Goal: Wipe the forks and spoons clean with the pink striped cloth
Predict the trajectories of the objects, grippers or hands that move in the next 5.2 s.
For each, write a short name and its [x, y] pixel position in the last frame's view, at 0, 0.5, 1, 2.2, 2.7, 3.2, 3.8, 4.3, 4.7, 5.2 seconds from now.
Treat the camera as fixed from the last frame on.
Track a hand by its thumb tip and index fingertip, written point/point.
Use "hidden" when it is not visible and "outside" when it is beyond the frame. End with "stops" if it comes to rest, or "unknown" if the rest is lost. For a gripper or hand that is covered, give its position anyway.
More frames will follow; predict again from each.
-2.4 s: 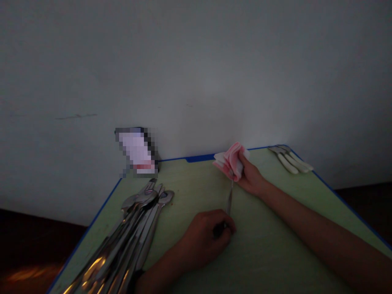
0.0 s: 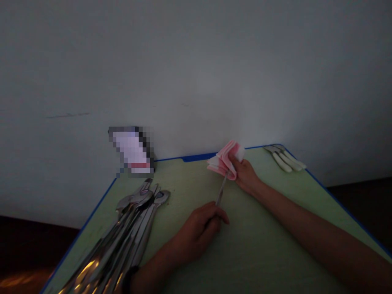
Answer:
pink and white striped cloth: [226, 160] [218, 165] [235, 155] [212, 176] [207, 178] [204, 183] [212, 172] [215, 169] [220, 168] [223, 166]
long-handled metal spoon: [222, 189] [217, 188] [223, 184] [218, 173] [212, 172] [208, 170] [216, 192] [214, 199] stops
left hand: [219, 218]/[227, 224] [216, 211]/[224, 217] [214, 214]/[225, 219] [214, 197]/[215, 211] [217, 197]/[218, 212] [214, 197]/[214, 218] [221, 212]/[224, 214] [219, 205]/[217, 218] stops
right hand: [231, 155]/[228, 163] [225, 159]/[221, 164] [239, 151]/[234, 156] [216, 173]/[220, 188] [212, 175]/[214, 188] [208, 181]/[210, 191] [217, 168]/[216, 177] [219, 164]/[216, 168] [220, 168]/[219, 161] [228, 157]/[226, 167]

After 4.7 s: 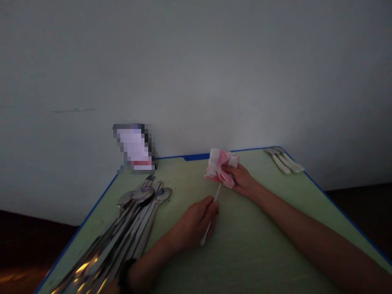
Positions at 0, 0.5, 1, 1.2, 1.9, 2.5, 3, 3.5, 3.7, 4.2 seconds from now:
pink and white striped cloth: [221, 167] [224, 165] [218, 170] [221, 166] [231, 162] [227, 166] [222, 166] [227, 166] [223, 169] [221, 175]
left hand: [219, 203]/[216, 217] [220, 205]/[219, 216] [217, 204]/[217, 215] [219, 204]/[219, 215] [216, 200]/[217, 218] [222, 208]/[215, 224] [223, 209]/[220, 223] [222, 205]/[219, 221] [223, 207]/[219, 224] [226, 215]/[218, 225]
right hand: [222, 167]/[220, 161] [230, 157]/[227, 167] [220, 175]/[217, 169] [226, 158]/[220, 161] [239, 148]/[228, 153] [232, 156]/[227, 158] [225, 161]/[220, 160] [240, 150]/[231, 156] [231, 156]/[226, 160] [222, 165]/[219, 169]

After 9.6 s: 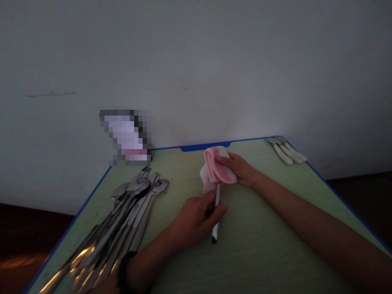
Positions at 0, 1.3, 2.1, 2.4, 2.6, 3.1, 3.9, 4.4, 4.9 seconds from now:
pink and white striped cloth: [217, 167] [217, 167] [213, 164] [211, 161] [212, 161] [212, 160] [213, 165] [224, 156] [221, 154]
long-handled metal spoon: [217, 197] [217, 197] [210, 189] [207, 187] [207, 188] [210, 185] [203, 182] [210, 180] [204, 166]
left hand: [225, 208]/[217, 216] [225, 208]/[217, 216] [216, 195]/[219, 200] [215, 198]/[216, 190] [215, 201]/[215, 187] [211, 203]/[214, 191] [203, 197]/[203, 199] [206, 185]/[207, 179] [197, 180]/[202, 172]
right hand: [217, 160]/[215, 162] [217, 160]/[215, 163] [224, 148]/[217, 159] [227, 144]/[215, 148] [226, 145]/[216, 148] [220, 151]/[217, 156] [220, 155]/[217, 159] [237, 145]/[230, 145] [240, 144]/[229, 144]

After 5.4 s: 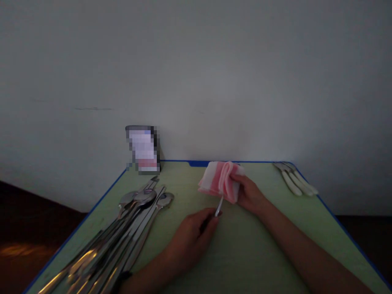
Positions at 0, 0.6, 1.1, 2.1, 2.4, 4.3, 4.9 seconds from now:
long-handled metal spoon: [219, 206] [217, 205] [217, 206] [220, 208] [218, 209] [228, 213] [227, 209]
left hand: [216, 218]/[222, 214] [216, 217]/[221, 213] [218, 222]/[221, 219] [219, 223]/[223, 221] [218, 222]/[221, 222] [219, 254]/[221, 253] [223, 237]/[230, 236]
right hand: [232, 176]/[228, 173] [231, 172]/[229, 170] [227, 177]/[224, 177] [237, 168]/[229, 169] [227, 176]/[223, 177] unknown

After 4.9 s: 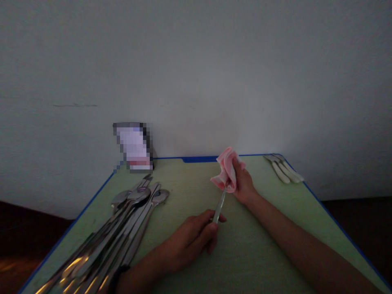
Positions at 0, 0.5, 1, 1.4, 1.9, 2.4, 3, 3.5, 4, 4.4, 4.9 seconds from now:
pink and white striped cloth: hidden [225, 171] [225, 169] [216, 174] [204, 186] [226, 168] [213, 177] [220, 173] [222, 170] [223, 168] [224, 164]
long-handled metal spoon: [222, 199] [221, 196] [220, 195] [214, 191] [212, 180] [219, 196] [214, 187] [213, 200] [213, 200] [214, 197] [210, 192]
left hand: [218, 225]/[226, 224] [217, 221]/[225, 222] [215, 218]/[223, 218] [211, 210]/[205, 229] [208, 204]/[205, 224] [216, 215]/[214, 234] [212, 207]/[211, 224] [215, 226]/[222, 218] [214, 214]/[220, 205] [214, 214]/[220, 203] [211, 207]/[215, 197]

